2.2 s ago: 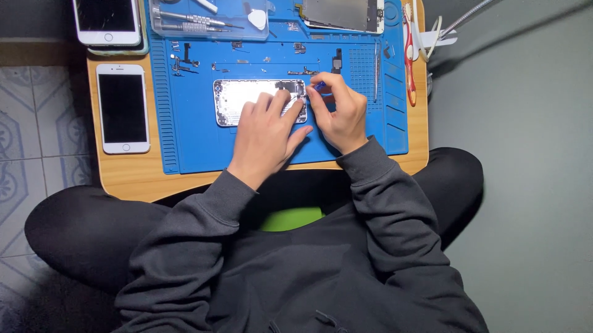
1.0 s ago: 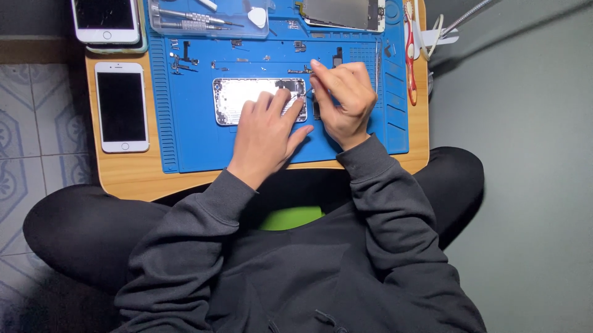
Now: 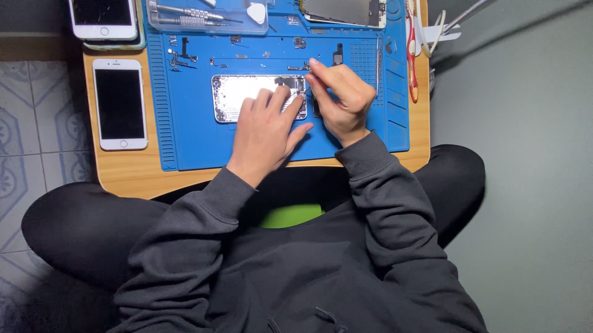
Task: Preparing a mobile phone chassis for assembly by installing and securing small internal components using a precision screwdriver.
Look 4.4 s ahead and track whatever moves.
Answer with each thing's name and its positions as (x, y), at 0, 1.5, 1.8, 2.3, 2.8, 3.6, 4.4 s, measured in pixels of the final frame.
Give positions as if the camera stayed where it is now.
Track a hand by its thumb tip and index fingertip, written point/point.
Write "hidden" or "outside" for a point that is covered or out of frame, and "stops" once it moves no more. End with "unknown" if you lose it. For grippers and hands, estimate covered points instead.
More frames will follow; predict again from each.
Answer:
blue precision screwdriver: (309, 86) (328, 62) (329, 63) (341, 64) (333, 62) (312, 61) (311, 62)
left hand: (309, 121)/(297, 93) (264, 114)/(254, 92) (239, 115)/(241, 81) (240, 115)/(238, 82) (243, 116)/(239, 92) (299, 108)/(287, 77) (298, 109)/(291, 76)
right hand: (308, 77)/(309, 62) (320, 66)/(335, 44) (319, 66)/(334, 47) (331, 69)/(350, 50) (324, 67)/(340, 45) (307, 66)/(317, 46) (305, 66)/(313, 47)

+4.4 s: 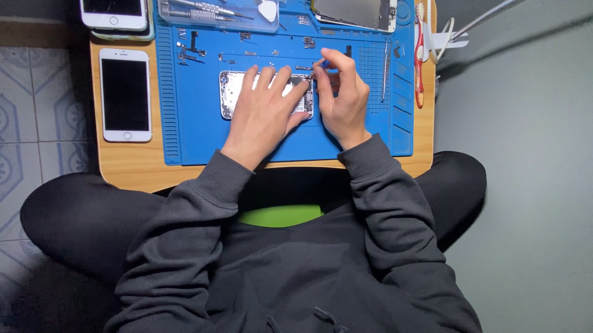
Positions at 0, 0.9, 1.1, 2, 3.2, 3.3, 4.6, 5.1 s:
blue precision screwdriver: (322, 66) (320, 63) (320, 65) (320, 65) (319, 67) (321, 70) (328, 80) (327, 80)
left hand: (305, 111)/(300, 78) (306, 110)/(301, 79) (306, 111)/(300, 80) (306, 111)/(301, 81) (305, 112)/(300, 82) (306, 113)/(300, 81) (308, 111)/(304, 90) (308, 111)/(305, 90)
right hand: (315, 69)/(325, 51) (320, 64)/(321, 46) (317, 67)/(318, 48) (325, 63)/(321, 41) (313, 75)/(317, 48) (314, 73)/(317, 46) (324, 83)/(334, 60) (320, 85)/(329, 64)

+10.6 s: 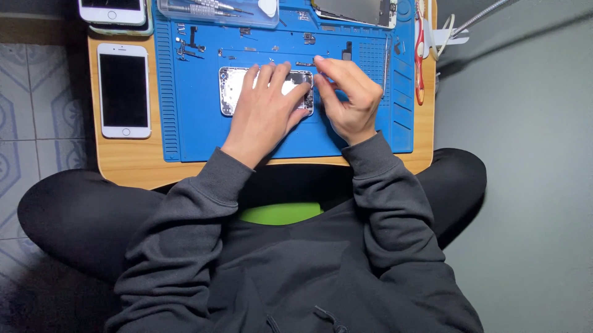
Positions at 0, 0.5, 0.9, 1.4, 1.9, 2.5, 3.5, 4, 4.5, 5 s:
blue precision screwdriver: (319, 75) (320, 75) (326, 77) (323, 79) (320, 77) (318, 75) (329, 75) (330, 75) (330, 70) (315, 75)
left hand: (305, 107)/(301, 82) (305, 107)/(302, 79) (305, 106)/(302, 82) (307, 107)/(302, 80) (306, 107)/(302, 79) (304, 106)/(301, 79) (304, 107)/(300, 80) (304, 106)/(302, 83) (303, 110)/(290, 64) (298, 111)/(287, 65)
right hand: (317, 77)/(316, 59) (317, 71)/(321, 60) (330, 73)/(329, 50) (326, 78)/(322, 58) (324, 82)/(315, 62) (315, 73)/(314, 59) (327, 70)/(338, 64) (326, 71)/(335, 63) (320, 75)/(335, 56) (309, 80)/(319, 66)

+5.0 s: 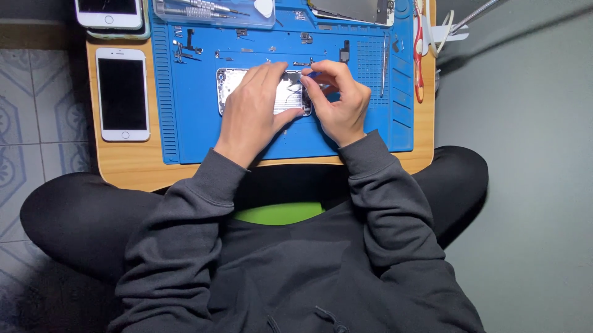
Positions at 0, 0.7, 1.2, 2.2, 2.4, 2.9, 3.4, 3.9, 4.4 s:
blue precision screwdriver: (310, 75) (330, 74) (333, 75) (326, 78) (342, 78) (344, 88) (340, 92) (338, 92) (342, 77)
left hand: (296, 111)/(283, 65) (292, 90)/(292, 80) (297, 92)/(296, 87) (298, 91)/(298, 94) (298, 93)/(300, 93) (305, 99)/(306, 98) (305, 100)/(306, 100) (305, 99)/(306, 100) (311, 113)/(298, 91)
right hand: (305, 80)/(315, 65) (328, 77)/(347, 61) (329, 78)/(350, 62) (315, 77)/(322, 72) (339, 70)/(334, 72) (354, 83)/(344, 84) (346, 87)/(338, 90) (342, 87)/(335, 91) (342, 74)/(340, 71)

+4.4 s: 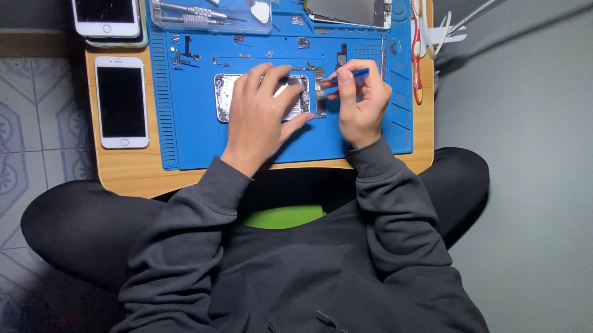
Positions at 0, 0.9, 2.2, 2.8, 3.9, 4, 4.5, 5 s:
blue precision screwdriver: (342, 77) (323, 65) (322, 65) (318, 62) (312, 61) stops
left hand: (311, 114)/(298, 91) (312, 112)/(300, 80) stops
right hand: (341, 74)/(340, 72) (314, 63)/(315, 62) (313, 63)/(316, 62) (307, 60)/(323, 27) (312, 58)/(309, 43) (311, 58)/(311, 46) (309, 56)/(313, 49) (312, 59)/(311, 44)

